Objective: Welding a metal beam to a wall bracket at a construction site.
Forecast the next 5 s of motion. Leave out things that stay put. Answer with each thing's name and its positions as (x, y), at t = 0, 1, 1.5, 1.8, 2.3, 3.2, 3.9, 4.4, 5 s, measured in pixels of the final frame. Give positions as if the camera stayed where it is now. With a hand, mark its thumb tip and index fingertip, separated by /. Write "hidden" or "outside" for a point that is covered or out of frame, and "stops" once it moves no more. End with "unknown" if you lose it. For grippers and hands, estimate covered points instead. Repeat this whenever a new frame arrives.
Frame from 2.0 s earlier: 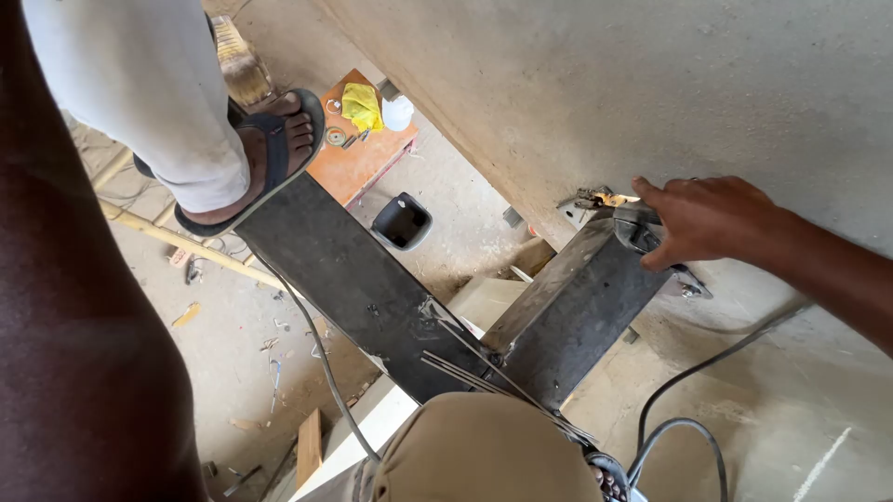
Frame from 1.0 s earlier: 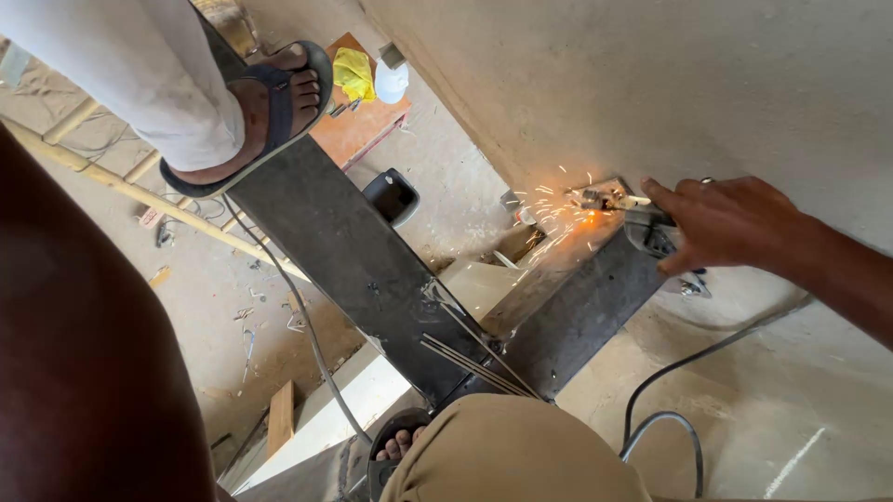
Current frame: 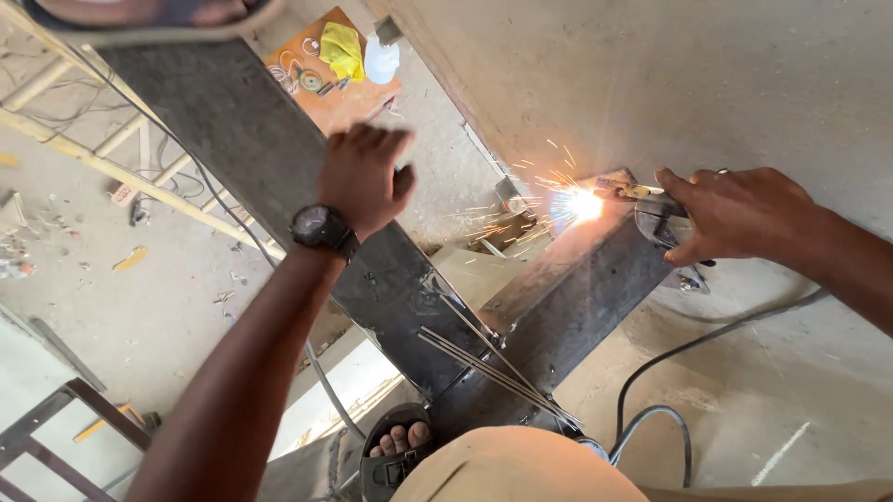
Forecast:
welding electrode holder with rod: (661, 206) (673, 191) (661, 203) (663, 206) (663, 208) (671, 200) (668, 206) (643, 230) (688, 177)
left hand: (402, 172)/(403, 147) (412, 164)/(379, 119) (410, 164)/(382, 123) (408, 164)/(383, 122) (408, 166)/(383, 124) (407, 165)/(383, 125) stops
right hand: (677, 261)/(671, 173) (687, 262)/(695, 160) (676, 268)/(676, 170) (681, 268)/(676, 172) (681, 269)/(671, 174) (684, 262)/(681, 166) (688, 263)/(685, 168) (669, 277)/(637, 214) (668, 233)/(708, 171)

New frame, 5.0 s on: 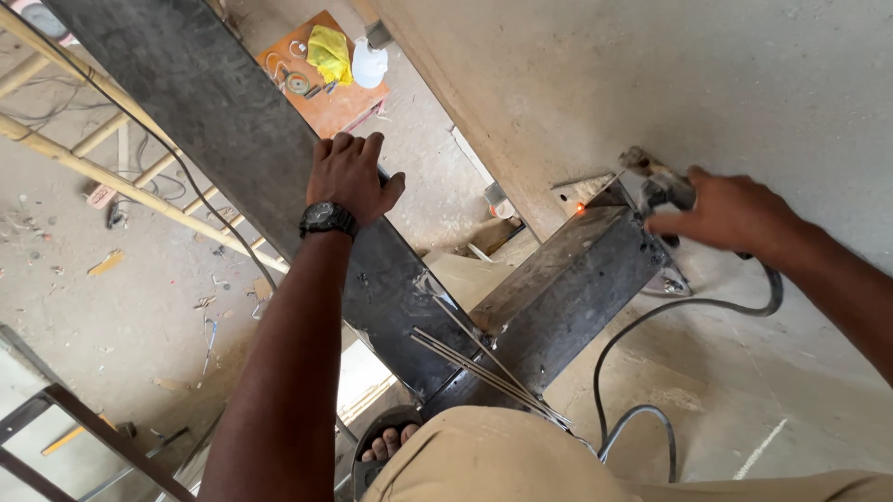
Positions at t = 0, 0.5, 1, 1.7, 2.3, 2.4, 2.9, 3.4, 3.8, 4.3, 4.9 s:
welding electrode holder with rod: (671, 188) (663, 189) (657, 210) (656, 215) (657, 215) (657, 215) (661, 212) (658, 212) (638, 254) (609, 265) (653, 212)
right hand: (654, 242)/(690, 184) (664, 253)/(676, 160) (659, 270)/(672, 180) (666, 274)/(670, 189) (668, 275)/(672, 188) (669, 273)/(671, 187) (667, 269)/(673, 183) (670, 270)/(674, 184) (677, 299)/(632, 224) (628, 319)/(601, 233) (654, 273)/(672, 185)

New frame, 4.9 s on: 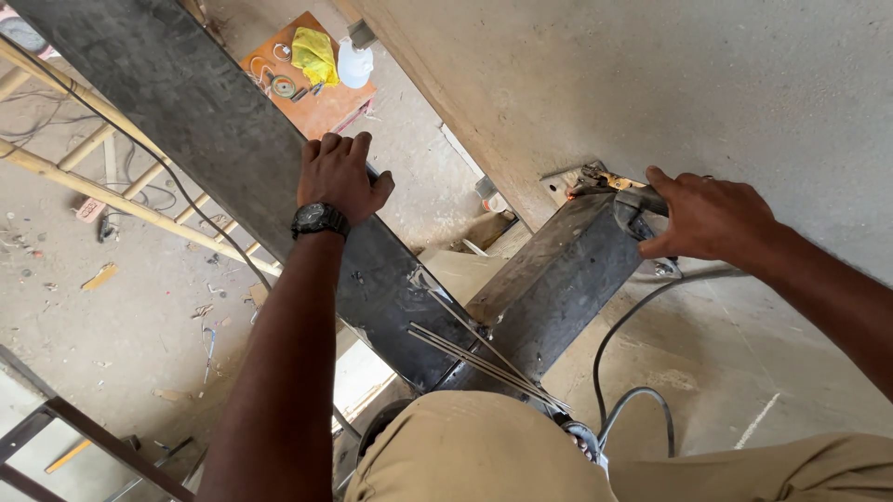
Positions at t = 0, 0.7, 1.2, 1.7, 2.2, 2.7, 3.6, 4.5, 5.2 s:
welding electrode holder with rod: (642, 199) (644, 201) (645, 201) (650, 195) (645, 199) (643, 201) (644, 204) (636, 221) (648, 200)
right hand: (644, 260)/(659, 172) (655, 261)/(662, 180) (656, 260)/(661, 179) (654, 255)/(666, 169) (657, 257)/(666, 173) (654, 261)/(662, 180) (651, 262)/(658, 175) (651, 277)/(647, 191) (652, 263)/(664, 174)

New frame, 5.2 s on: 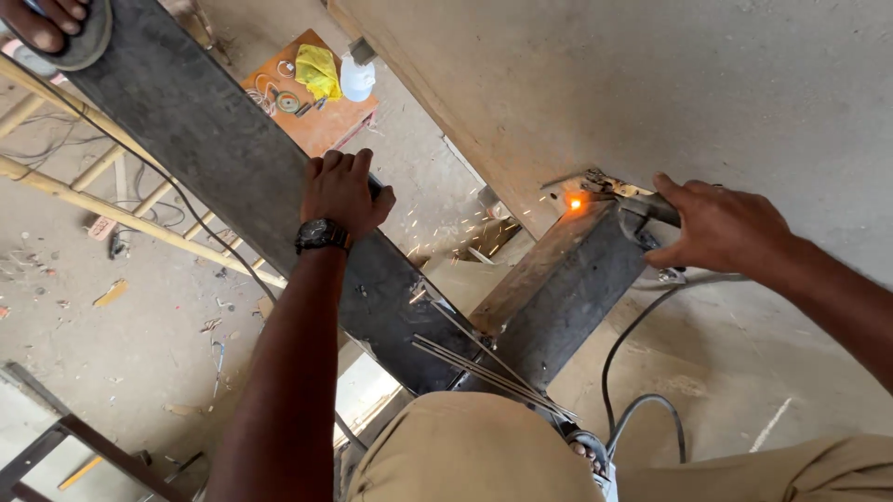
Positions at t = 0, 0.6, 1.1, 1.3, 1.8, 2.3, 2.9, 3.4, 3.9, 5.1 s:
welding electrode holder with rod: (647, 205) (643, 213) (642, 218) (639, 220) (640, 217) (648, 213) (646, 216) (636, 231) (627, 237) (645, 213)
right hand: (653, 267)/(662, 178) (654, 272)/(657, 189) (658, 273)/(656, 194) (658, 274)/(652, 195) (652, 271)/(650, 191) (659, 267)/(663, 186) (661, 269)/(661, 188) (654, 284)/(645, 201) (655, 290)/(636, 211) (655, 268)/(660, 185)

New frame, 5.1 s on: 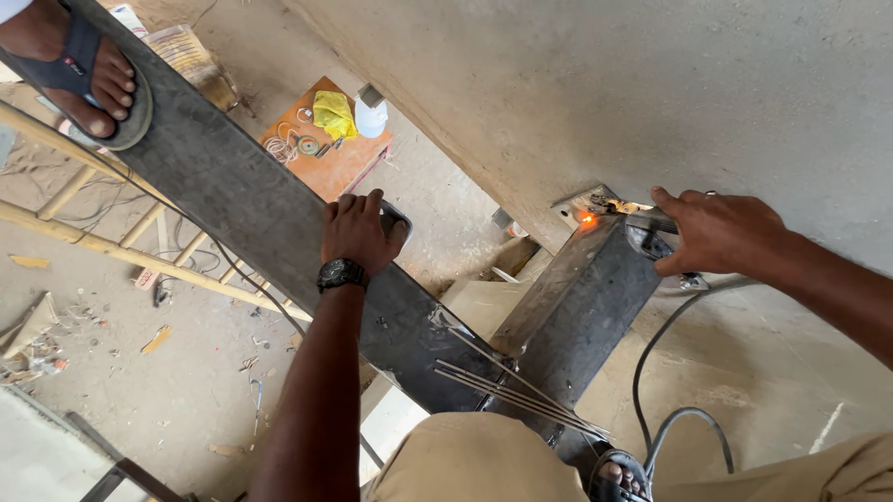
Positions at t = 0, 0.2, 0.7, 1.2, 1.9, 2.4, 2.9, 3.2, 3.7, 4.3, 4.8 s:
welding electrode holder with rod: (650, 220) (650, 222) (650, 220) (630, 239) (611, 270) (581, 320) (579, 294) (585, 287) (587, 279) stops
right hand: (666, 274)/(663, 191) (668, 272)/(663, 190) (665, 271)/(661, 191) (653, 289)/(636, 217) (627, 317)/(617, 247) (581, 351)/(575, 340) (570, 310)/(569, 305) (574, 300)/(574, 298) (580, 295)/(579, 291) (573, 295)/(576, 294) (571, 292)/(574, 290)

